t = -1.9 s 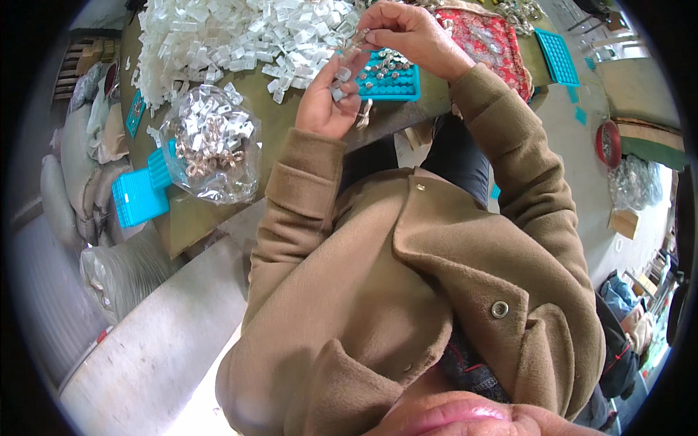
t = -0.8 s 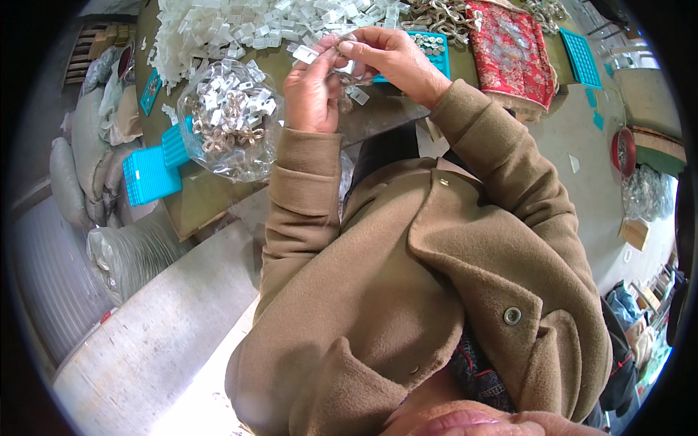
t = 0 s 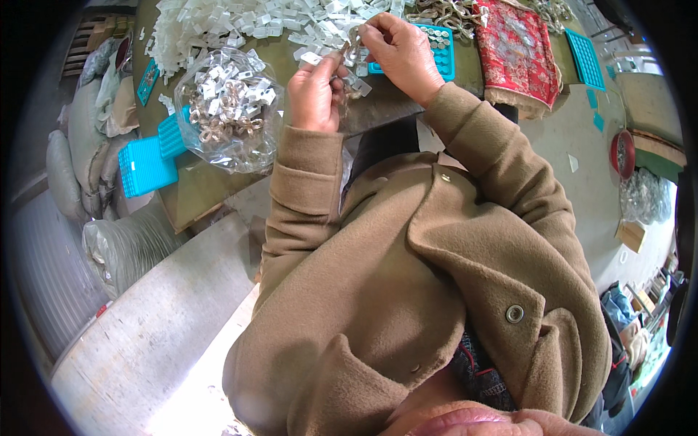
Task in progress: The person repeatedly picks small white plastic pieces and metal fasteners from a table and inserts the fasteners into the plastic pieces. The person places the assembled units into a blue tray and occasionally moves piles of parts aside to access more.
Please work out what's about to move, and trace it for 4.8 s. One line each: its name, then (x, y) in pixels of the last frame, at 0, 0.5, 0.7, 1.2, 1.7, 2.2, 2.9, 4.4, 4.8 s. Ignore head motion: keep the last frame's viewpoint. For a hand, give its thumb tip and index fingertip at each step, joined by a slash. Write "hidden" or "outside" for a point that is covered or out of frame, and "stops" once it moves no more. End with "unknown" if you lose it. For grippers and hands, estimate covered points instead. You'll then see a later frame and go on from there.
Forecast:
small white hinged plastic case: (312, 59) (294, 58) (307, 57) (327, 59) (349, 63) (363, 64) (385, 67) (424, 53) (407, 54)
coiled copper LED wire: (351, 52) (338, 59) (338, 62) (326, 55) (377, 68) (394, 106) (418, 94) (433, 117) (452, 105)
white case with coiled LED wire: (345, 100) (348, 96) (347, 99) (343, 105) (370, 110) hidden hidden hidden (395, 119)
left hand: (331, 52)/(337, 56) (313, 50)/(319, 46) (319, 47)/(324, 46) (310, 59)/(316, 55) (373, 64)/(370, 59) (393, 68)/(392, 63) (412, 79)/(410, 70) (420, 70)/(420, 57) (409, 61)/(414, 55)
right hand: (358, 31)/(363, 37) (360, 44)/(368, 44) (356, 35)/(358, 48) (350, 37)/(341, 31) (379, 45)/(372, 41) (403, 59)/(401, 60) (442, 58)/(440, 55) (427, 74)/(425, 72) (442, 72)/(438, 56)

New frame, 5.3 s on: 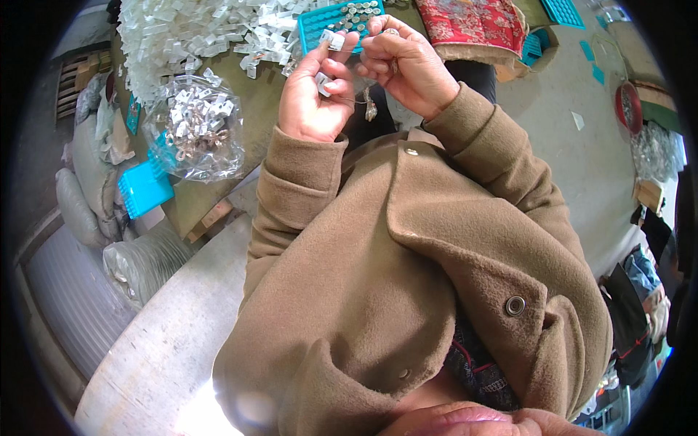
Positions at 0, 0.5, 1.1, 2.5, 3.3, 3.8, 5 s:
small white hinged plastic case: (333, 40) (325, 54) (336, 53) (333, 43) (332, 64) (313, 60) (347, 44)
coiled copper LED wire: (382, 68) (361, 75) (372, 85) (357, 82) (351, 105) (344, 93) (369, 81)
white case with coiled LED wire: (333, 89) (337, 103) (345, 108) (333, 113) (337, 128) (325, 114) (355, 113)
left hand: (317, 44)/(334, 36) (322, 63)/(333, 56) (338, 67)/(343, 58) (338, 61)/(340, 50) (330, 79)/(336, 71) (313, 66)/(320, 66) (352, 63)/(352, 53)
right hand: (368, 41)/(371, 33) (383, 25)/(386, 21) (361, 27)/(361, 23) (342, 58)/(345, 45) (347, 72)/(343, 68) (339, 43)/(336, 37) (361, 58)/(355, 51)

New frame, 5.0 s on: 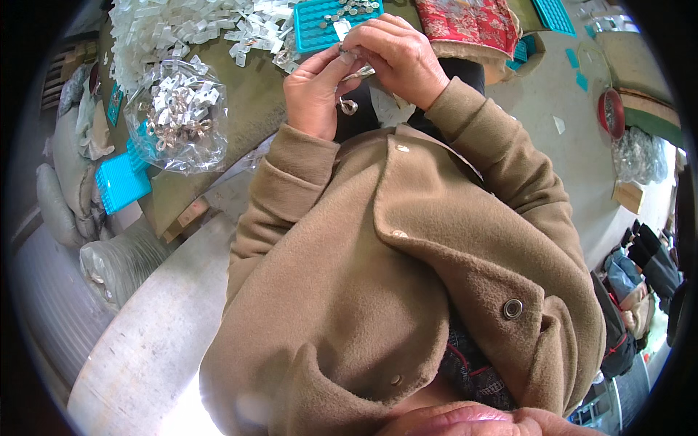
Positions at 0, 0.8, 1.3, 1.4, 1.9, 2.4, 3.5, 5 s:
small white hinged plastic case: (344, 35) (372, 36) (374, 39) (375, 37) (400, 57) (408, 48) (394, 40) hidden
coiled copper LED wire: (363, 73) (398, 77) (396, 80) (399, 82) (419, 69) hidden (385, 94) hidden
white case with coiled LED wire: (347, 105) (364, 88) (380, 92) (380, 89) (391, 87) (394, 82) hidden hidden
left hand: (347, 53)/(348, 44) (353, 41)/(363, 37) (354, 36)/(361, 35) (355, 33)/(371, 36) (383, 44)/(399, 48) (403, 46)/(419, 53) (384, 36)/(395, 45) (206, 86)/(198, 76)
right hand: (358, 49)/(353, 41) (367, 28)/(353, 38) (384, 41)/(359, 29) (381, 52)/(360, 23) (407, 64)/(397, 36) (449, 21)/(446, 14) (411, 42)/(409, 35) (261, 42)/(265, 35)

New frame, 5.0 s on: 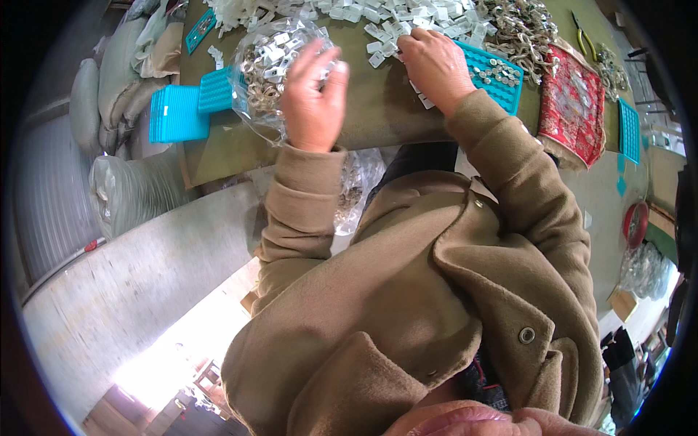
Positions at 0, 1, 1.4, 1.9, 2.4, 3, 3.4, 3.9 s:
coiled copper LED wire: hidden (421, 113) (432, 117) (470, 137) (473, 130) (458, 154) (466, 144) (463, 153)
small white hinged plastic case: hidden hidden hidden (427, 91) (427, 91) (420, 90) (455, 96) (472, 110)
left hand: (341, 68)/(332, 53) (422, 76)/(423, 80) (437, 80)/(438, 81) (477, 111)/(472, 109) (472, 123)/(471, 120) (396, 88)/(403, 75) (433, 102)/(433, 87) (451, 107)/(456, 95)
right hand: (401, 54)/(407, 49) (438, 75)/(430, 63) (466, 72)/(461, 71) (484, 104)/(483, 100) (482, 116)/(482, 112) (468, 127)/(471, 127) (469, 110)/(470, 111) (475, 116)/(471, 118)

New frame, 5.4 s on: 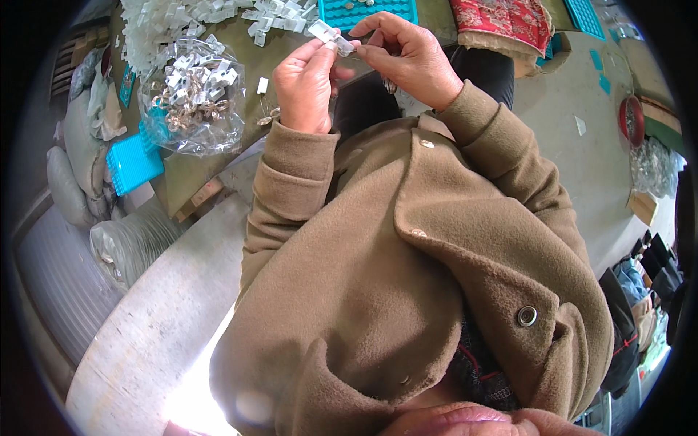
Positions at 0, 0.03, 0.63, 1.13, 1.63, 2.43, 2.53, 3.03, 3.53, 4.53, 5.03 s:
coiled copper LED wire: (389, 83) (389, 83) (379, 75) (369, 53) (376, 57) (365, 59) (366, 62) (363, 68) (375, 68) (374, 69) (381, 68)
small white hinged plastic case: (332, 38) (332, 38) (328, 37) (330, 20) (328, 22) (318, 21) (322, 22) (331, 21) (331, 23) (341, 29) (339, 30)
left hand: (330, 42)/(339, 33) (330, 42)/(339, 33) (310, 43)/(329, 31) (330, 39)/(336, 31) (337, 41)/(342, 33) (328, 39)/(338, 30) (331, 39)/(340, 29) (338, 41)/(342, 29) (335, 37)/(344, 35) (347, 47)/(354, 37) (346, 48)/(346, 33)
right hand: (358, 52)/(353, 38) (358, 52)/(353, 39) (362, 46)/(365, 39) (387, 3)/outside outside/(374, 2) (354, 13)/(357, 10) (345, 28)/(345, 17) (355, 36)/(350, 32) (371, 9)/outside (358, 37)/(346, 28) (361, 36)/(360, 19)

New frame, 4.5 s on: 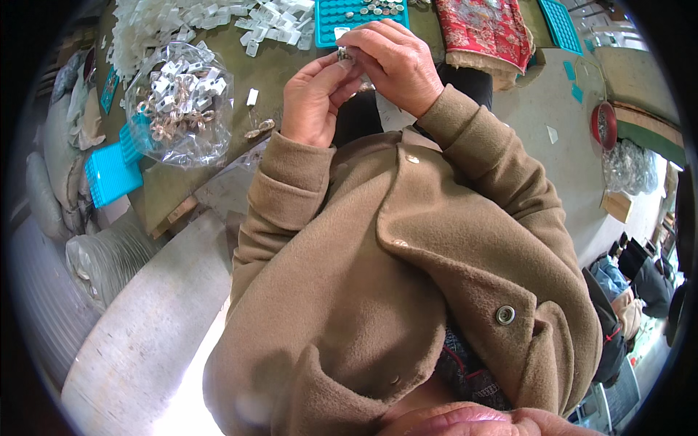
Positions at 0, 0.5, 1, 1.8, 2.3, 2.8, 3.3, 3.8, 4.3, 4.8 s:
coiled copper LED wire: (365, 85) (373, 84) (382, 83) (387, 68) (339, 129) (311, 129) (287, 130) (266, 132) (281, 143) (332, 129)
small white hinged plastic case: (344, 44) (345, 43) (357, 46) (350, 59) (326, 109) (271, 111) (261, 97) (251, 89) (254, 96) (315, 78)
left hand: (342, 62)/(348, 52) (342, 62)/(341, 48) (341, 59)/(353, 49) (332, 52)/(354, 57) (316, 111)/(333, 102) (265, 112)/(277, 104) (265, 97)/(263, 96) (247, 87)/(251, 82) (238, 101)/(260, 89) (298, 80)/(311, 80)
right hand: (354, 53)/(345, 43) (358, 52)/(358, 35) (349, 42)/(343, 47) (357, 73)/(341, 49) (335, 93)/(316, 74) (328, 91)/(315, 77) (302, 94)/(294, 76) (312, 114)/(300, 93) (315, 85)/(300, 82) (333, 75)/(331, 67)

